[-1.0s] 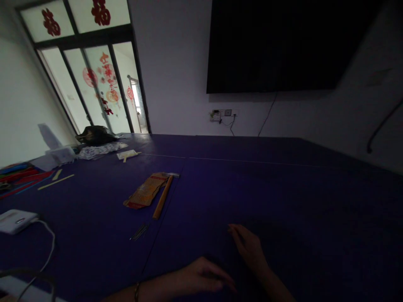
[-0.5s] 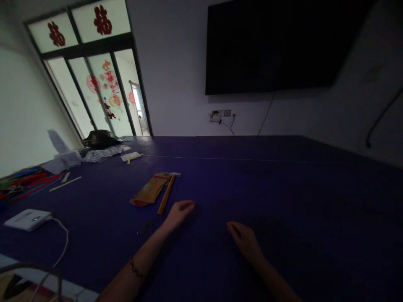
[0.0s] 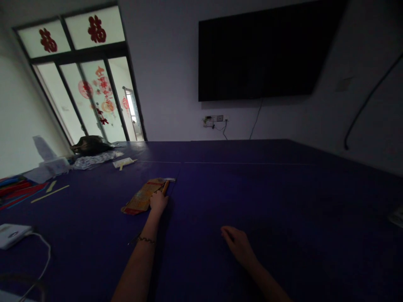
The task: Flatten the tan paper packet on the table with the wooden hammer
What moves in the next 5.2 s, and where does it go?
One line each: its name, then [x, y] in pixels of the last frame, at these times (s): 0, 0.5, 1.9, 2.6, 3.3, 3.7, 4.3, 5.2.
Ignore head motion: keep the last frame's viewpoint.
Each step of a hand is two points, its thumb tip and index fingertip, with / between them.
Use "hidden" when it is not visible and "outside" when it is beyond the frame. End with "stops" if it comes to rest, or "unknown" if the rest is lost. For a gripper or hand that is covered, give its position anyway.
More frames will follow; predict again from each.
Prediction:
wooden-handled hammer: [164, 192] [164, 193] [248, 232] [282, 239] [287, 243] [286, 241] [286, 241] [289, 244]
left hand: [168, 197]/[161, 195] [165, 199]/[159, 198] [249, 236]/[251, 243] [254, 270]/[260, 274] [254, 269]/[261, 275] [254, 269]/[260, 277] [255, 271]/[262, 277] [161, 189]/[159, 187]
right hand: [223, 231]/[219, 234] [223, 232]/[219, 234] [242, 218]/[237, 215] [267, 218]/[269, 224] [270, 223]/[273, 231] [271, 223]/[275, 231] [272, 225]/[277, 233] [237, 231]/[240, 239]

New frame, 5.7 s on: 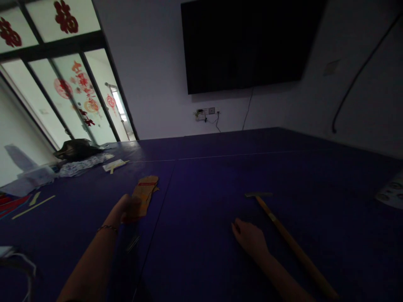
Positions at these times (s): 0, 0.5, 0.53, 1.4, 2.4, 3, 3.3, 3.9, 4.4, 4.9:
tan paper packet with red stripes: [142, 198] [151, 187] [155, 185] [222, 226] [223, 231] [207, 215] [213, 219] [213, 217] [209, 219] [213, 219]
left hand: [139, 192]/[139, 195] [155, 190]/[157, 191] [155, 190]/[157, 191] [222, 232]/[217, 221] [216, 227]/[218, 226] [203, 220]/[206, 217] [208, 226]/[208, 223] [201, 217]/[200, 213] [198, 225]/[196, 221] [203, 231]/[199, 219]
right hand: [234, 224]/[236, 231] [233, 223]/[235, 233] [232, 223]/[235, 233] [229, 236]/[224, 218] [232, 237]/[226, 221] [231, 231]/[225, 216] [240, 226]/[233, 213] [239, 223]/[235, 212] [236, 222]/[234, 212] [239, 222]/[237, 211]

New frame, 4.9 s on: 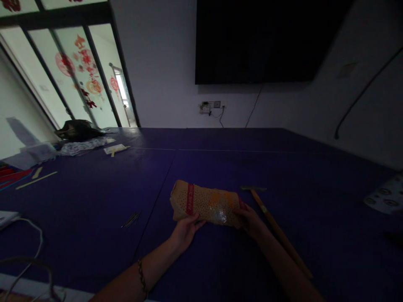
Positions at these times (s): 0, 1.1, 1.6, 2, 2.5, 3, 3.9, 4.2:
tan paper packet with red stripes: [208, 206] [206, 206] [206, 205] [207, 202] [213, 194] [203, 205] stops
left hand: [198, 215]/[195, 204] [195, 210]/[194, 203] [203, 220]/[199, 207] [206, 221]/[203, 215] [200, 215]/[197, 218] [202, 219]/[197, 209] [199, 215]/[202, 212] [199, 214]/[202, 211]

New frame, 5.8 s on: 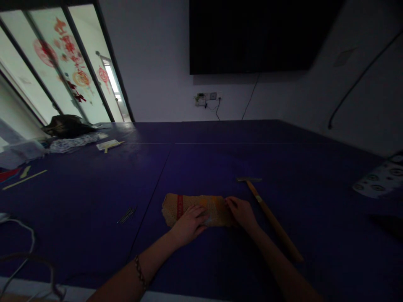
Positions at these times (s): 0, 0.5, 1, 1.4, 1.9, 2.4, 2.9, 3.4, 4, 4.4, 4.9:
tan paper packet with red stripes: [203, 211] [201, 209] [204, 216] [214, 212] [216, 192] [208, 210] stops
left hand: [208, 229]/[214, 217] [208, 230]/[215, 217] [206, 235]/[214, 226] [192, 223]/[201, 206] [201, 210]/[196, 196] [188, 209]/[187, 202] [182, 204]/[175, 192] [196, 223]/[204, 214] [194, 226]/[202, 215] [193, 223]/[202, 214] [157, 215]/[162, 203]
right hand: [226, 200]/[222, 203] [212, 209]/[207, 196] [210, 219]/[209, 208] [214, 210]/[214, 202] [210, 196]/[217, 191] [205, 211]/[207, 209] [201, 213]/[204, 210] [202, 212]/[203, 210] [213, 214]/[206, 211] [245, 192]/[241, 191] [244, 193]/[240, 194]

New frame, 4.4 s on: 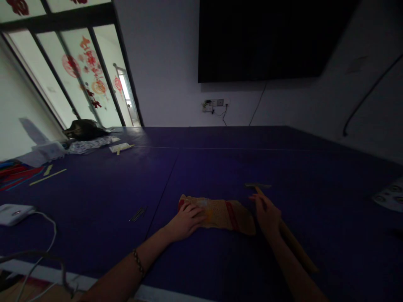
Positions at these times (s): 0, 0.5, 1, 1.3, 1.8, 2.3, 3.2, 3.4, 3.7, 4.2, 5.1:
left hand: [201, 226]/[210, 218] [166, 216]/[171, 204] [147, 229]/[150, 221] [147, 229]/[150, 222] [147, 230]/[152, 224] [144, 232]/[153, 226] [157, 226]/[158, 229] [168, 225]/[171, 229] [218, 216]/[220, 217] [237, 215]/[239, 216] [238, 213]/[241, 217]
right hand: [254, 198]/[250, 197] [253, 199]/[248, 200] [255, 199]/[250, 200] [255, 199]/[250, 200] [255, 199]/[250, 201] [255, 199]/[250, 200] [255, 199]/[249, 200] [246, 200]/[243, 202] [241, 205]/[238, 203] [243, 218]/[239, 214] [242, 217]/[238, 215]

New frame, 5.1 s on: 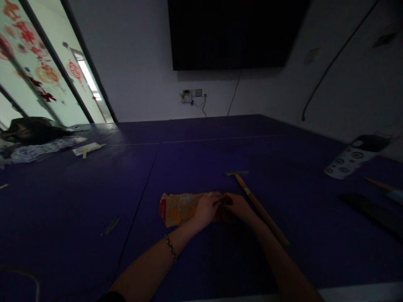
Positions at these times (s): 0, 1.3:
right hand: [224, 205]/[221, 205] [252, 209]/[249, 207]

